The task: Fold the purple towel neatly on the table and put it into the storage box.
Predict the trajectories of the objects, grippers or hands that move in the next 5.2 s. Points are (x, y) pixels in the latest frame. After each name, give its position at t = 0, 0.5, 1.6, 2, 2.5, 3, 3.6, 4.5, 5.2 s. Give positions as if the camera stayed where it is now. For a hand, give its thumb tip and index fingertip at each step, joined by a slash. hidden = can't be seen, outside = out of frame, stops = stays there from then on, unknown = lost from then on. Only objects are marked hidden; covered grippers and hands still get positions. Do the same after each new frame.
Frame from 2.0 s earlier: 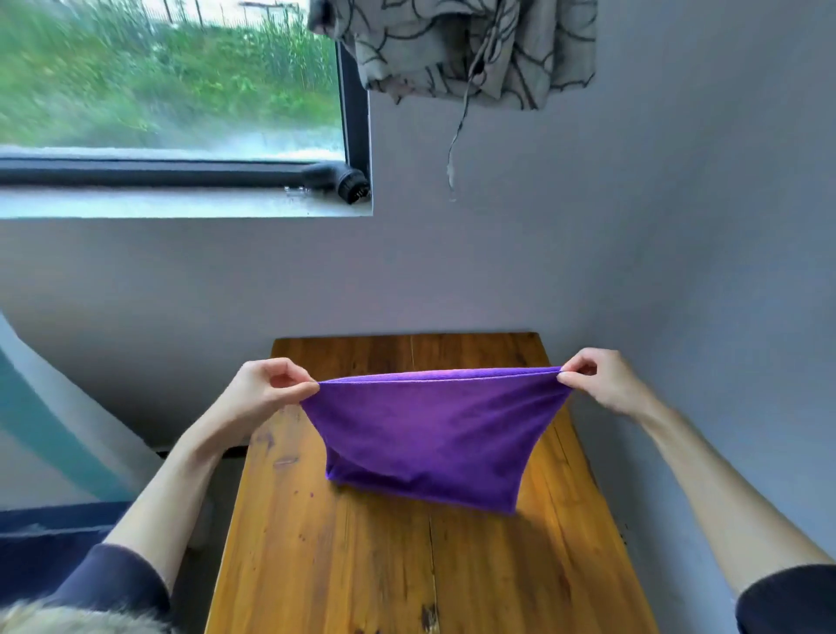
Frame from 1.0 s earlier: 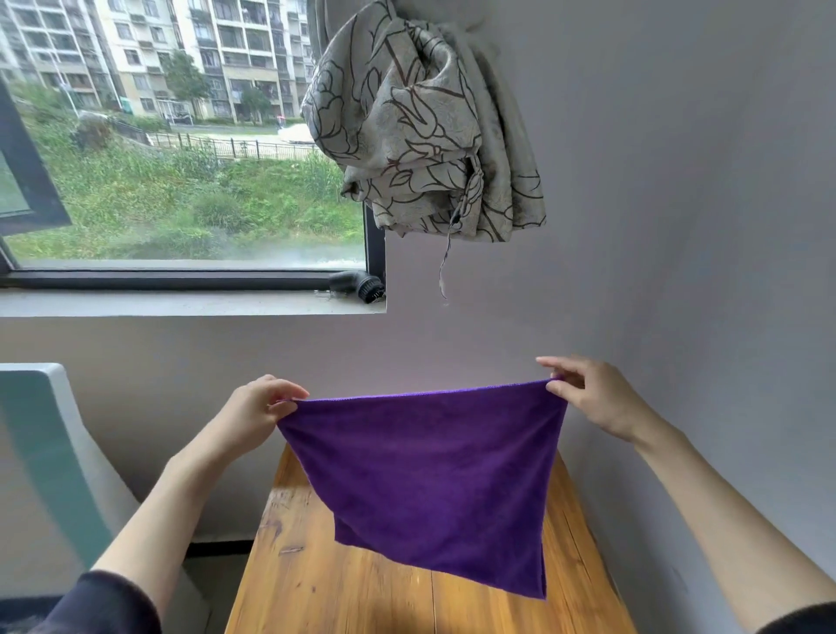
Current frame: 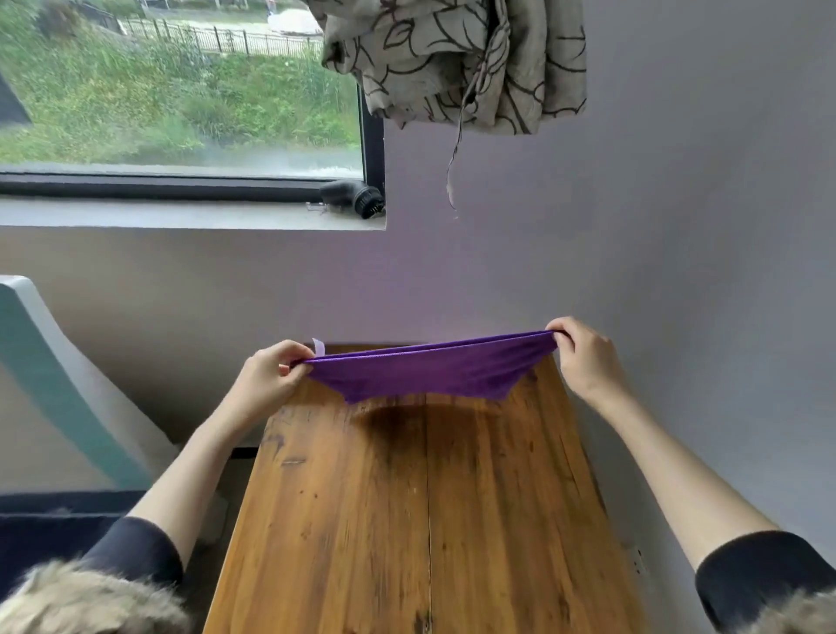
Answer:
purple towel: (428, 370) (435, 558) (436, 531) (436, 540) (433, 535) (433, 531) (422, 512) (471, 508) (478, 518)
left hand: (308, 366)/(318, 363) (321, 592)/(331, 594) (343, 492)/(342, 474) (384, 521)/(381, 491) (333, 539)/(339, 513) (342, 530)/(332, 535) (340, 499)/(339, 495) (489, 502)/(484, 494) (483, 533)/(483, 511)
right hand: (562, 335)/(550, 334) (555, 557)/(550, 565) (508, 469)/(512, 461) (477, 522)/(482, 492) (445, 551)/(448, 514) (411, 557)/(415, 522) (394, 523)/(415, 487) (520, 556)/(510, 549) (531, 480)/(521, 506)

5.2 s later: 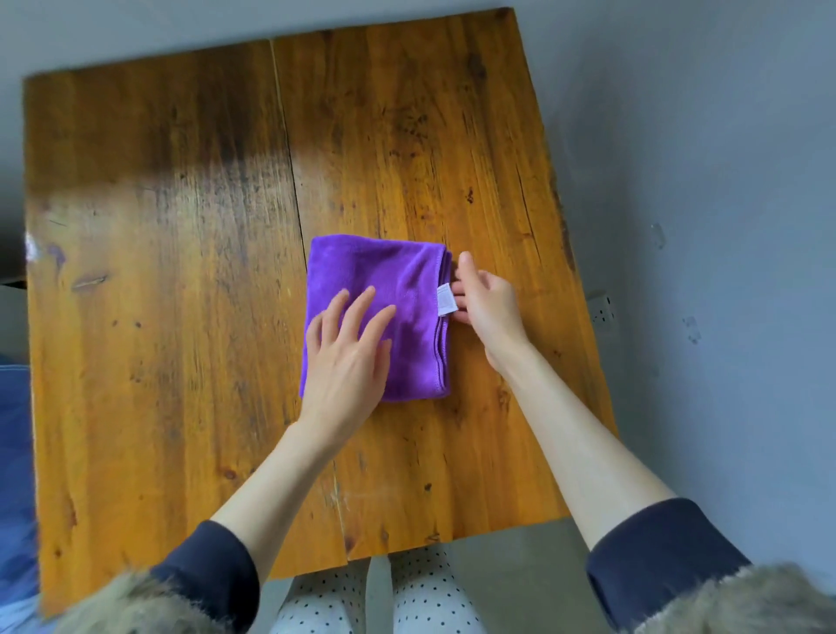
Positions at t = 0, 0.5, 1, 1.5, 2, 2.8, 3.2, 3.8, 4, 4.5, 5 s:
purple towel: (379, 318) (382, 319) (382, 319) (380, 319) (377, 344) outside outside outside outside outside outside
left hand: (385, 338)/(388, 307) (364, 344)/(362, 299) (364, 311)/(361, 267) (318, 307)/(302, 286) (323, 344)/(309, 327) outside outside outside outside outside outside
right hand: (460, 250)/(450, 288) (404, 316)/(413, 276) (404, 318)/(409, 277) (455, 314)/(453, 309) (423, 328)/(429, 330) outside outside outside outside outside outside

